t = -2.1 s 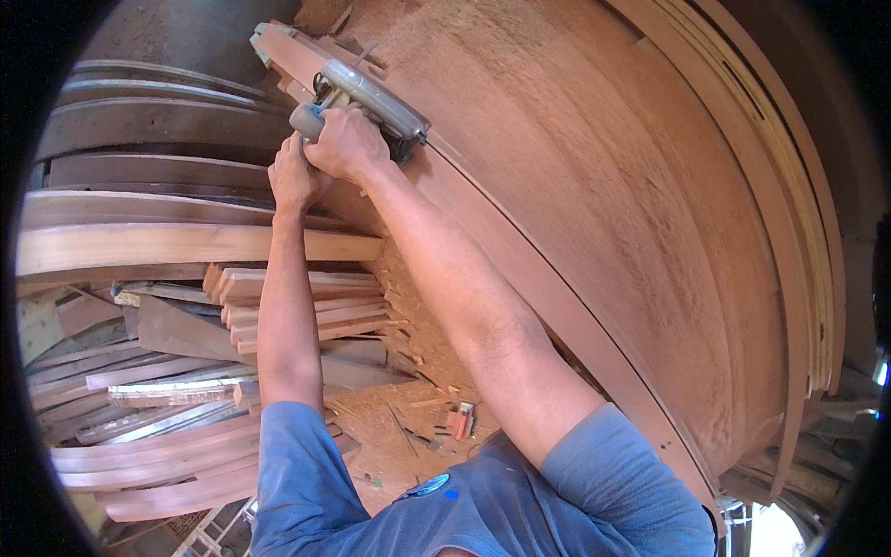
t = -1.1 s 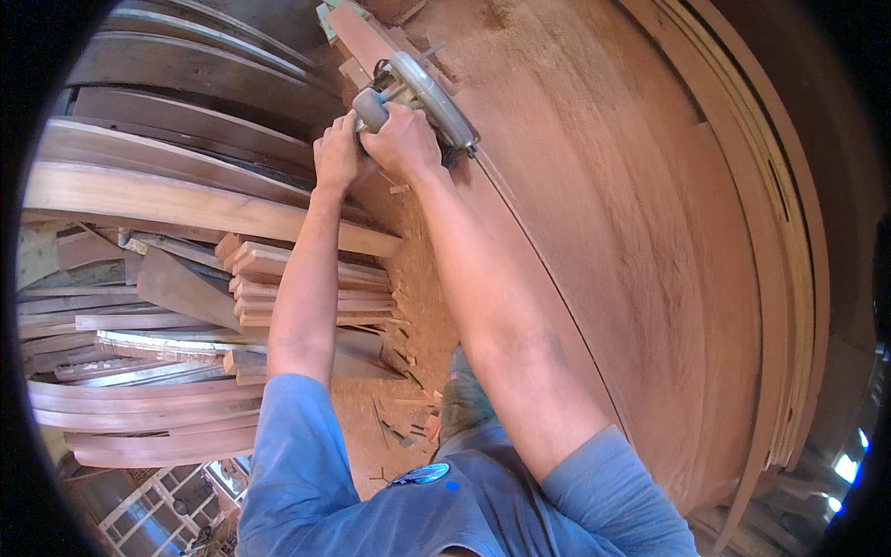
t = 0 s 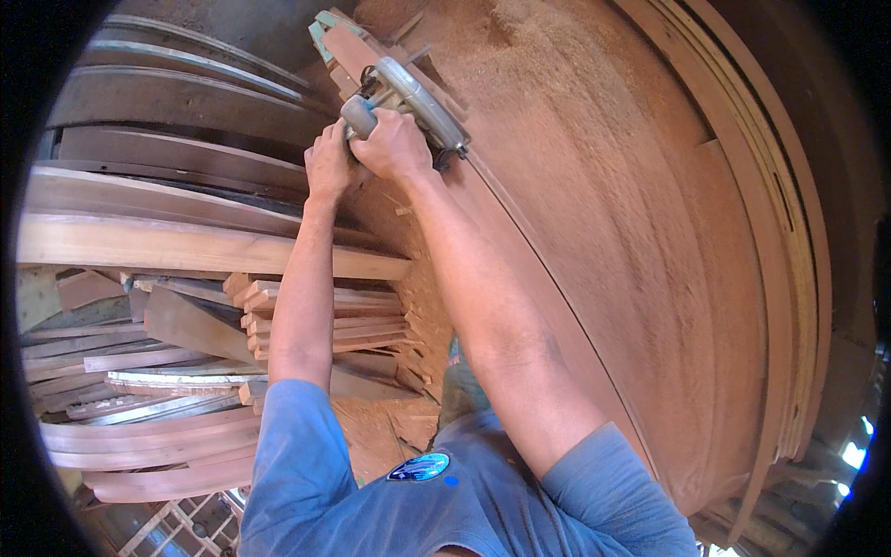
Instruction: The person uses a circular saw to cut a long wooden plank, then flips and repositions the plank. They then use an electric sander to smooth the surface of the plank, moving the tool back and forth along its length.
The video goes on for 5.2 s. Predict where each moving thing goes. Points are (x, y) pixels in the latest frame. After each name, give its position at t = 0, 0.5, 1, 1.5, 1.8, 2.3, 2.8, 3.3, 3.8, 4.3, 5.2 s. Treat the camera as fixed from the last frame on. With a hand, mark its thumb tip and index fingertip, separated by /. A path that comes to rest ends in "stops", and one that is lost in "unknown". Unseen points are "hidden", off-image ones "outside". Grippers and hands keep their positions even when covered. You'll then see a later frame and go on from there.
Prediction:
teal and silver circular saw: (405, 109) (396, 97) (385, 86) (378, 77) (374, 72) (369, 66) (357, 61) (351, 65) (349, 57) (351, 51) (356, 57)
left hand: (360, 154)/(344, 122) (352, 143)/(338, 109) (344, 136)/(330, 100) (337, 126)/(325, 93) (336, 117)/(322, 91) (329, 108)/(321, 82) (324, 100)/(319, 77) (331, 109)/(315, 80) (326, 104)/(309, 72) (323, 91)/(312, 73) (331, 92)/(319, 73)
right hand: (355, 137)/(372, 127) (345, 121)/(361, 114) (337, 110)/(352, 104) (330, 100)/(345, 92) (327, 94)/(342, 85) (321, 88)/(337, 80) (319, 80)/(335, 75) (313, 81)/(329, 76) (307, 71)/(321, 68) (311, 67)/(321, 64) (322, 62)/(330, 62)

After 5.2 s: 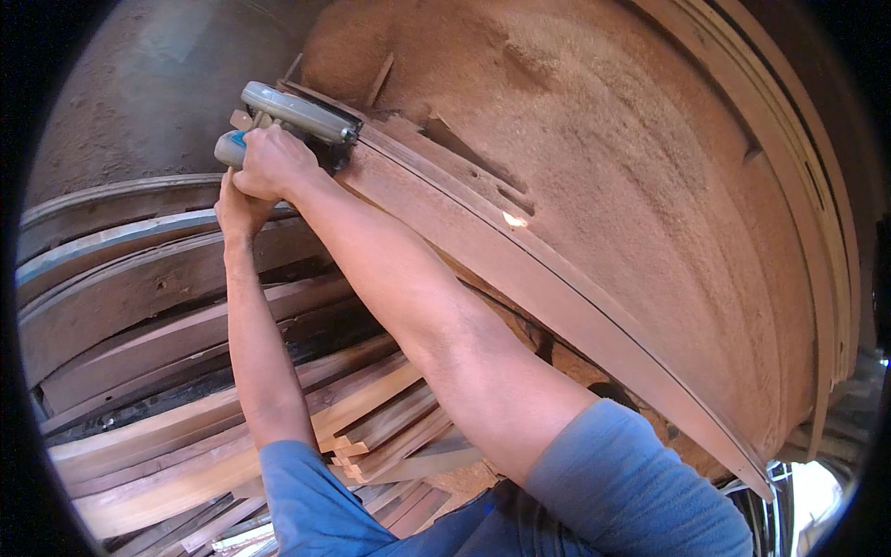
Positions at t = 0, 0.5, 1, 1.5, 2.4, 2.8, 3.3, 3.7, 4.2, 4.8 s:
teal and silver circular saw: (290, 127) (283, 149) (695, 389) (723, 528) (569, 525) hidden hidden hidden hidden (565, 512)
thin rough-edged wooden offcut: (571, 273) (571, 273) (571, 273) (571, 273) (706, 363) (698, 378) (703, 390) (717, 402) (738, 404) (717, 441)
left hand: (277, 187)/(247, 166) (276, 213)/(229, 194) (603, 433)/(591, 399) (669, 429)/(672, 409) (719, 380)/(715, 361) (722, 405)/(716, 386) (722, 415)/(721, 399) (734, 425)/(729, 409) (762, 416)/(745, 400) (736, 462)/(727, 449)
right hand: (244, 171)/(257, 159) (281, 238)/(273, 200) (675, 456)/(694, 430) (697, 546)/(712, 539) (568, 520)/(568, 521) (611, 520)/(611, 520) (631, 512)/(630, 512) (631, 514)/(629, 515) (608, 521)/(603, 521) (576, 508)/(565, 505)

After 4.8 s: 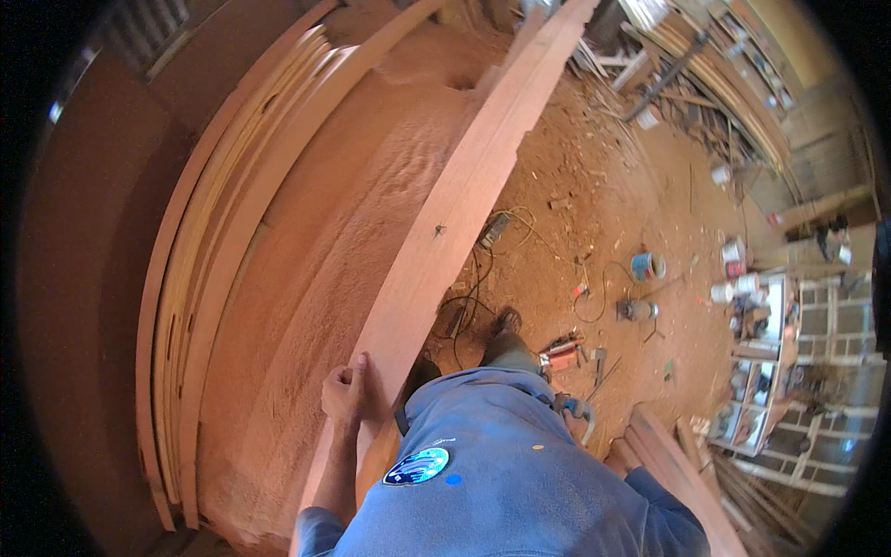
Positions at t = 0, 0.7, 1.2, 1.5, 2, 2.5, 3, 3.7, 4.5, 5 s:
teal and silver circular saw: (575, 415) (620, 390) (651, 314) (685, 326) (677, 309) (663, 313) (638, 243) (585, 214) (575, 210) (575, 210)
thin rough-edged wooden offcut: (404, 306) (505, 254) (556, 100) outside hidden hidden hidden hidden hidden hidden
left hand: (362, 359)/(355, 389) (500, 301)/(491, 338) (545, 118)/(544, 139) outside (668, 75)/(658, 79) (562, 110)/(548, 108) (500, 116)/(489, 83) (491, 103)/(493, 73) (530, 104)/(513, 77) (474, 312)/(440, 298)
right hand: (564, 410)/(569, 414) (622, 372)/(622, 379) (662, 301)/(662, 313) (674, 271)/(674, 285) (677, 276)/(678, 290) (666, 294)/(670, 297) (637, 236)/(641, 222) (569, 213)/(570, 207) (620, 244)/(617, 243) (596, 212)/(589, 196)

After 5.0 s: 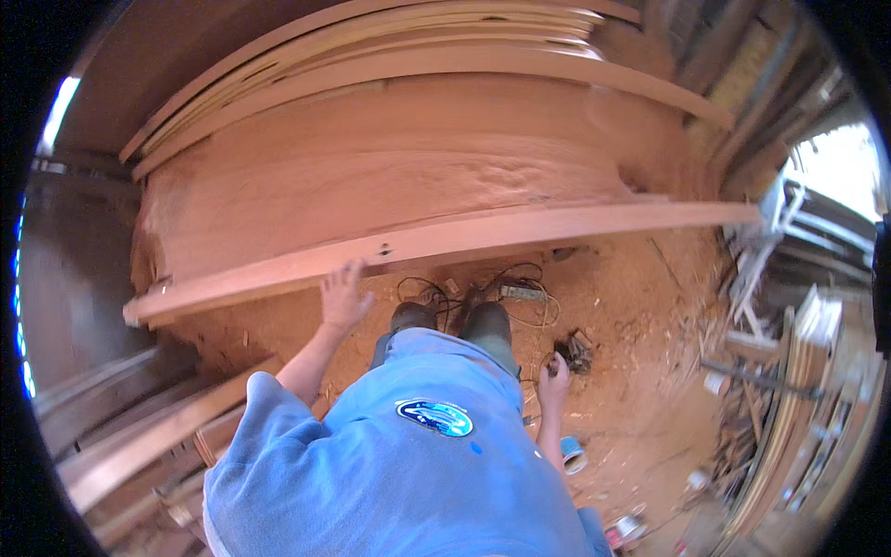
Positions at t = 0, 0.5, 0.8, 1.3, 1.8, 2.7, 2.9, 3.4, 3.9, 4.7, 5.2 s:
long thick wooden plank: (418, 241) (418, 252) (416, 255) (409, 246) (445, 259) (445, 287) (420, 277) (429, 256) (532, 224) stops
black power cord: hidden hidden hidden hidden hidden hidden hidden hidden (432, 360) (432, 360) (440, 399)
left hand: (372, 299)/(365, 262) (334, 285)/(333, 250) (333, 284)/(335, 253) (339, 260)/(341, 239) (384, 261)/(388, 240) (385, 300)/(405, 253) (353, 292)/(362, 242) (337, 289)/(340, 237) (396, 281)/(416, 239) (457, 219)/(478, 197) (453, 226)/(481, 207)
right hand: (544, 369)/(557, 354) (497, 259)/(482, 219) (499, 259)/(481, 223) (503, 232)/(484, 202) (548, 245)/(532, 216) (552, 265)/(531, 234) (523, 260)/(499, 226) (483, 281)/(494, 249) (361, 445)/(368, 448) (417, 422)/(416, 428) (437, 424)/(436, 424)

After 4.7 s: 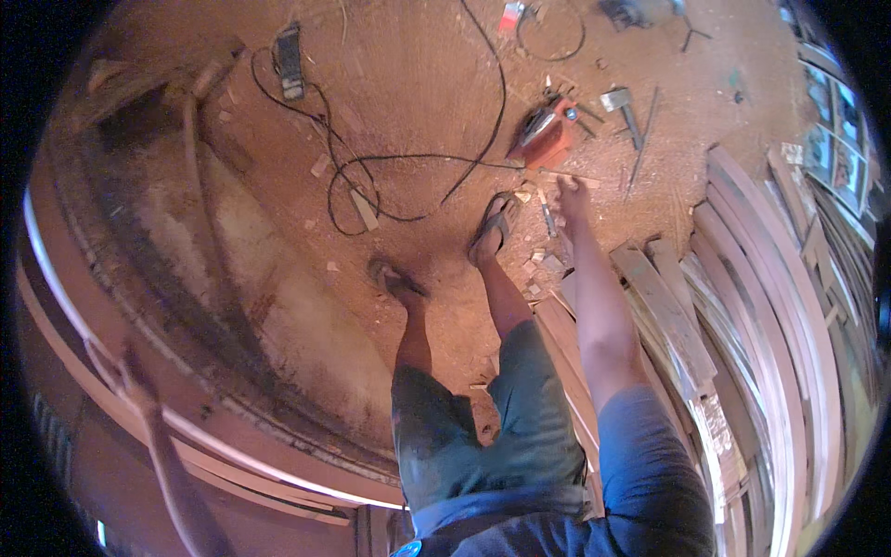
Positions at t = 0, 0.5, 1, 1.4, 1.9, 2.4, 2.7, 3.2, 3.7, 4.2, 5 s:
orange electric planer: (544, 132) (541, 152) (838, 121) hidden hidden hidden hidden hidden hidden hidden hidden
black power cord: (432, 157) (453, 183) (600, 392) hidden hidden hidden hidden hidden hidden hidden hidden
left hand: (119, 349)/(94, 341) (122, 357)/(90, 348) (149, 334)/(102, 327) (163, 332)/(116, 332) (145, 317)/(120, 314) unknown
right hand: (552, 179)/(568, 175) (557, 137)/(559, 137) unknown

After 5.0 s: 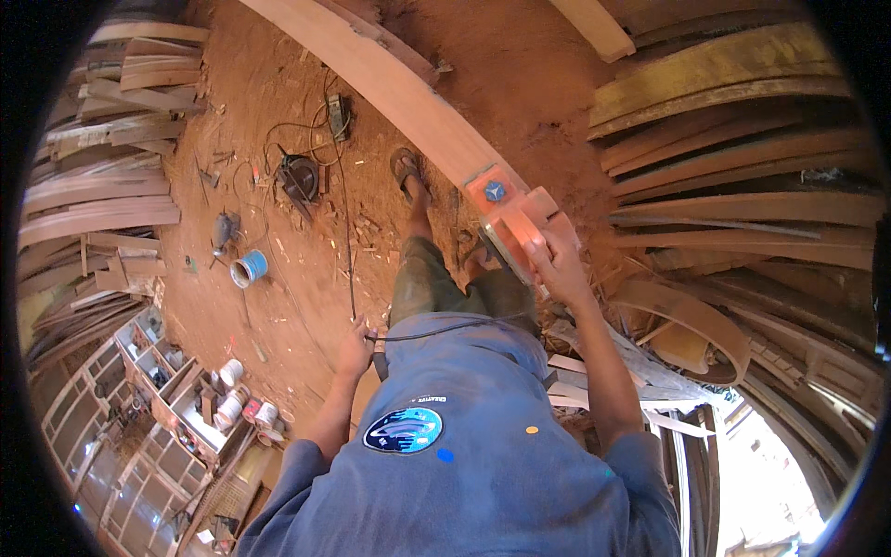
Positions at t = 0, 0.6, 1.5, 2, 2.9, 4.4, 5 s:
orange electric planer: (518, 226) (486, 180) (325, 27) (501, 192) (374, 67) (440, 132) (500, 188)
black power cord: (425, 333) (410, 311) (349, 162) (375, 300) (397, 225) (375, 293) (430, 292)
left hand: (375, 330)/(370, 336) (362, 316)/(359, 324) (323, 251)/(319, 251) (371, 296)/(367, 303) (342, 281)/(337, 283) (364, 297)/(360, 300) (378, 301)/(373, 299)
right hand: (528, 247)/(530, 248) (489, 205)/(496, 205) (308, 11)/(319, 24) (517, 208)/(519, 201) (368, 65)/(376, 69) (442, 135)/(446, 123) (506, 206)/(511, 208)

